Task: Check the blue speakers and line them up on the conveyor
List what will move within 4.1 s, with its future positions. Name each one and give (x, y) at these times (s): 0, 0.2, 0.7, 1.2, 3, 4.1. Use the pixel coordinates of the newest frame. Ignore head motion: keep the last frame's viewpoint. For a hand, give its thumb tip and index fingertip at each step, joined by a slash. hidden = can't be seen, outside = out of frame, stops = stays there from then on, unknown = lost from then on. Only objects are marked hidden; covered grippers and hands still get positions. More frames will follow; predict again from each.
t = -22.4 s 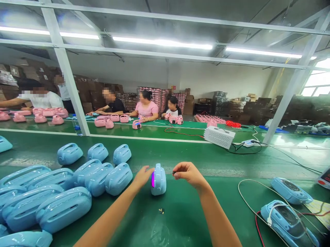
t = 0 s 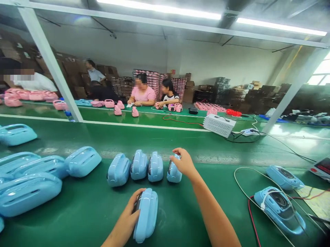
light blue portable speaker: (119, 170) (119, 170) (119, 170) (119, 170) (133, 189) (151, 162)
light blue portable speaker: hidden (145, 210) (145, 210) (145, 210) (147, 218) (147, 218)
right hand: (170, 158)/(171, 152) (171, 158)/(172, 153) (169, 159)/(170, 154) (168, 160)/(170, 155) (143, 197)/(146, 162) (165, 161)/(164, 163)

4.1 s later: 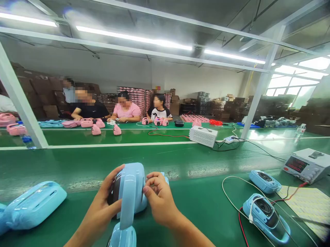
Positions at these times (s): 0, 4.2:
light blue portable speaker: (129, 191) (110, 166)
left hand: (133, 192)/(121, 167) (140, 156)/(132, 149)
right hand: (143, 188)/(144, 190) (179, 161)/(181, 161)

